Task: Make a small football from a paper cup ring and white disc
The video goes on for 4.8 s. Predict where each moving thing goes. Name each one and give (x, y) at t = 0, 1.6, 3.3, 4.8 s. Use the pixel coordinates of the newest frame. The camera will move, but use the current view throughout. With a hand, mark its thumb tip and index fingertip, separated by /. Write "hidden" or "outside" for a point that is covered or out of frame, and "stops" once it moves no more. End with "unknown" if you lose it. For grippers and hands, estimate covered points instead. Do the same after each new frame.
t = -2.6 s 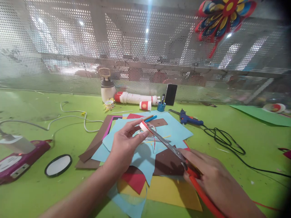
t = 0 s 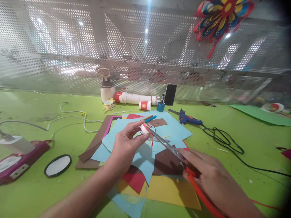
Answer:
scissors with red and yellow handles: (185, 162) (196, 149) (212, 164) (212, 164)
white and red paper cup ring: (145, 129) (140, 125) (149, 131) (143, 132)
left hand: (152, 133)/(148, 122) (134, 122)/(142, 119) (154, 137)/(150, 121) (139, 125)/(149, 125)
right hand: (190, 166)/(176, 156) (198, 150)/(194, 143) (222, 195)/(214, 189) (170, 128)/(166, 129)

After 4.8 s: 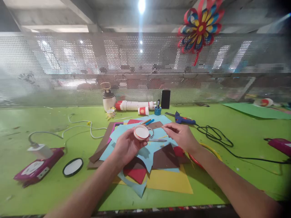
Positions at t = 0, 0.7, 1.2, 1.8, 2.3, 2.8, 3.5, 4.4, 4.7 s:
white and red paper cup ring: (141, 133) (148, 136) (154, 138) (155, 139) (153, 137) (151, 135) (155, 138) (149, 139) (152, 144)
left hand: (138, 128)/(146, 127) (144, 130)/(152, 134) (149, 132)/(154, 129) (159, 148)/(158, 130) (158, 147)/(156, 126) (156, 141)/(154, 129) (156, 148)/(159, 132) (157, 140)/(152, 130) (161, 149)/(157, 134)
right hand: (163, 128)/(161, 129) (155, 145)/(152, 144) (157, 141)/(160, 145) (159, 136)/(157, 141) (156, 144)/(157, 148) (156, 144)/(156, 147) (159, 138)/(159, 140) (157, 138)/(153, 135) (154, 139)/(152, 133)

